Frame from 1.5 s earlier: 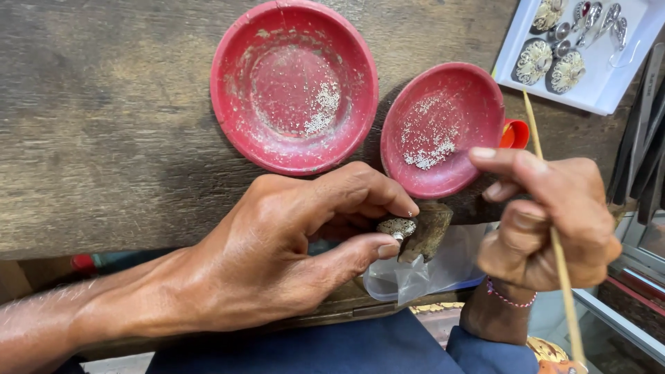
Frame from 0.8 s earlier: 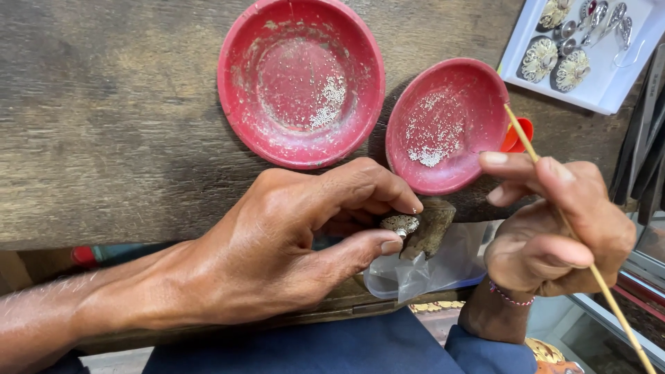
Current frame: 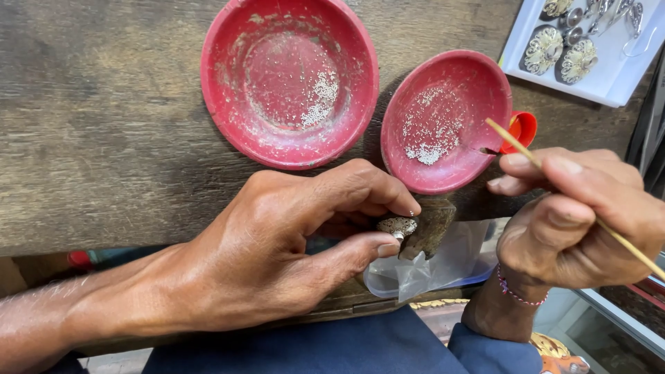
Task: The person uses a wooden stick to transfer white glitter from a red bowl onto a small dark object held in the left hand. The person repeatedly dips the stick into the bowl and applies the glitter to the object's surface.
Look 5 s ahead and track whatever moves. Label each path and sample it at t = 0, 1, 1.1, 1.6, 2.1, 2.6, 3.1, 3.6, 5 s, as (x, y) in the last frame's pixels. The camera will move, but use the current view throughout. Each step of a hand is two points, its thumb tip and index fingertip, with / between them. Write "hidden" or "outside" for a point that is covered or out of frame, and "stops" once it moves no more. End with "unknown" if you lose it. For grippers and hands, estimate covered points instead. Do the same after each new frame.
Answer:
thin wooden stick: (588, 212) (560, 199) (560, 199) (558, 199) (559, 201) (559, 201) (588, 230) (568, 249) (550, 239)
right hand: (581, 202)/(564, 163) (541, 180)/(529, 176) (539, 181)/(526, 176) (538, 182)/(534, 173) (540, 185)/(530, 173) (539, 184)/(532, 174) (601, 231)/(551, 208) (569, 247)/(522, 215) (564, 236)/(520, 208)

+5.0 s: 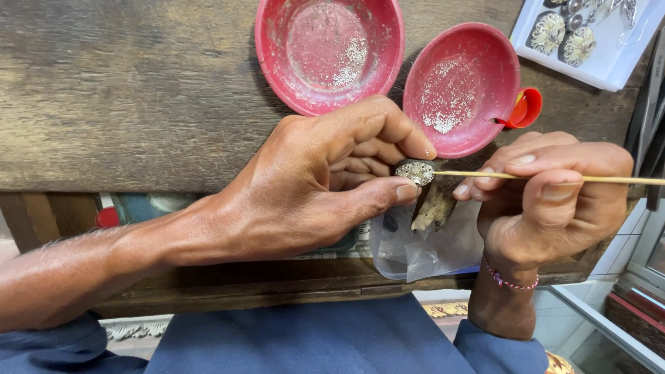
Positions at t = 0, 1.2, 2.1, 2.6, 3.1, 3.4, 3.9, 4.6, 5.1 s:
thin wooden stick: (555, 178) (553, 178) (553, 179) (562, 186) (561, 191) (554, 189) (556, 183) stops
right hand: (567, 165)/(527, 159) (569, 167)/(528, 161) (572, 163)/(529, 162) (548, 179)/(534, 170) (535, 183)/(520, 172) (536, 180)/(516, 172) (537, 174)/(517, 165) (543, 169)/(520, 165) (546, 171)/(523, 163)

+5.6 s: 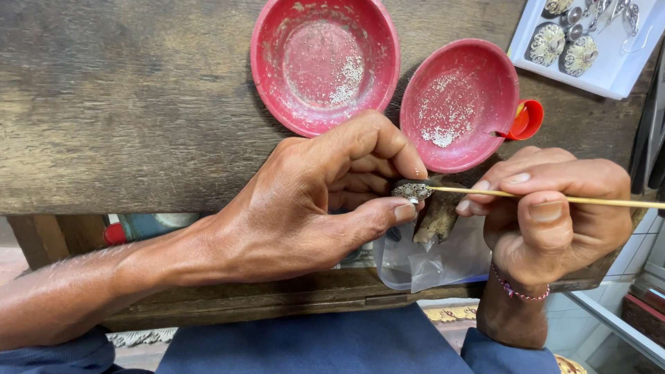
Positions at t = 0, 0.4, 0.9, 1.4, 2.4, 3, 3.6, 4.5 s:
thin wooden stick: (552, 197) (551, 198) (550, 198) (550, 197) (578, 207) (560, 235) (511, 287) (553, 281)
small dark domed ornament with silver filigree: (412, 191) (411, 191) (411, 191) (411, 190) (418, 200) (422, 214) (422, 216) (417, 211)
left hand: (410, 216)/(414, 182) (410, 216)/(412, 180) (410, 216)/(411, 180) (409, 215)/(412, 181) (417, 227)/(418, 187) (423, 239)/(418, 200) (421, 238)/(426, 206) (415, 233)/(420, 200)
right hand: (543, 188)/(520, 181) (541, 189)/(519, 182) (539, 188)/(518, 181) (539, 186)/(522, 178) (579, 200)/(549, 178) (514, 202)/(478, 174) (486, 273)/(486, 274) (520, 279)/(528, 264)

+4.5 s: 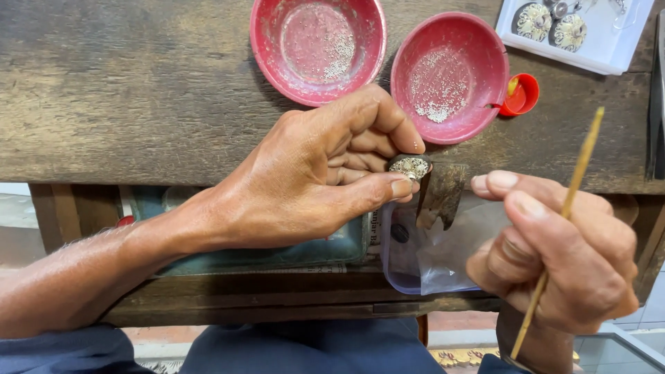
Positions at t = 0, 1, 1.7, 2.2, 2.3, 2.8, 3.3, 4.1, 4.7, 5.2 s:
thin wooden stick: (559, 229) (514, 218) (639, 167) outside outside outside (663, 116) outside (566, 179) (553, 182)
small dark domed ornament with silver filigree: (409, 167) (407, 166) (412, 165) (414, 166) (415, 163) (416, 163) (416, 162) (411, 161) (406, 153) (405, 156)
left hand: (408, 192)/(412, 154) (406, 190)/(408, 154) (408, 158)/(421, 143) (406, 180)/(420, 151) (406, 176)/(420, 152) (407, 174)/(421, 151) (412, 177)/(425, 151) (411, 188)/(421, 145) (405, 179)/(413, 139) (407, 183)/(414, 142)
right hand: (523, 231)/(530, 215) (488, 196)/(478, 176) outside/(653, 93) (648, 94)/(621, 94) (652, 92)/(626, 94) (613, 84)/(599, 89) (610, 83)/(599, 90) (640, 94)/(619, 102) (547, 168)/(534, 155) (527, 169)/(515, 161)

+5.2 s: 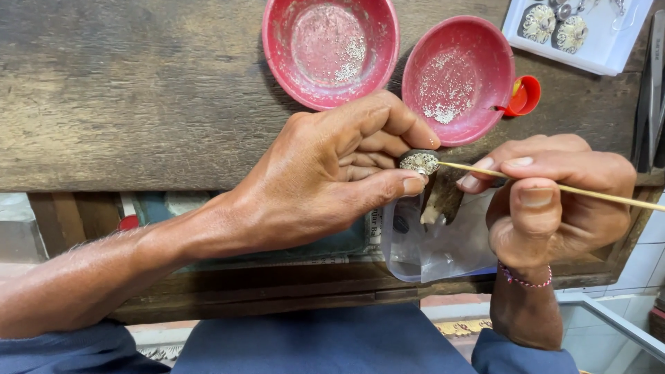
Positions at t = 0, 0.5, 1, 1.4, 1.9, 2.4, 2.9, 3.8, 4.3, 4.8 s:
thin wooden stick: (559, 187) (555, 184) (554, 175) (555, 171) (592, 167) (506, 166) (546, 155) (577, 148) (561, 146) (553, 148)
left hand: (422, 189)/(429, 148) (421, 190)/(427, 149) (419, 188)/(428, 151) (421, 188)/(428, 151) (422, 189)/(431, 153) (416, 177)/(429, 143) (413, 168)/(430, 136) (408, 179)/(423, 147) stops
right hand: (536, 176)/(521, 164) (529, 174)/(515, 163) (533, 160)/(512, 155) (540, 159)/(519, 155) (576, 155)/(546, 146) (486, 131)/(478, 102) (521, 130)/(518, 104) (531, 125)/(536, 113) (519, 128)/(519, 129) (511, 126)/(509, 127)

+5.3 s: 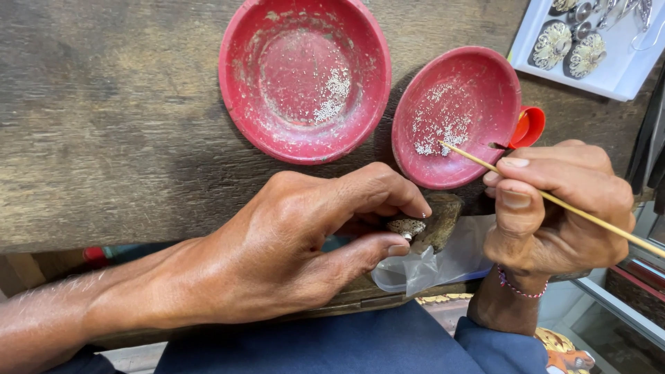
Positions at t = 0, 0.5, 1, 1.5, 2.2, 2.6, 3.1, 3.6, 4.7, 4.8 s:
thin wooden stick: (556, 201) (554, 200) (557, 201) (565, 195) (561, 196) (577, 203) (562, 237) (555, 236) stops
left hand: (402, 245)/(420, 215) (402, 244)/(419, 212) (402, 246)/(420, 214) (399, 242)/(420, 214) (403, 245)/(422, 216) (406, 241)/(419, 204) (405, 241)/(404, 203) stops
right hand: (514, 173)/(508, 166) (512, 172)/(509, 166) (516, 172)/(512, 165) (527, 170)/(520, 160) (520, 170)/(509, 159) (550, 187)/(545, 174) (555, 236)/(536, 204) (538, 234)/(523, 203) (538, 240)/(528, 209) (534, 233)/(525, 210)

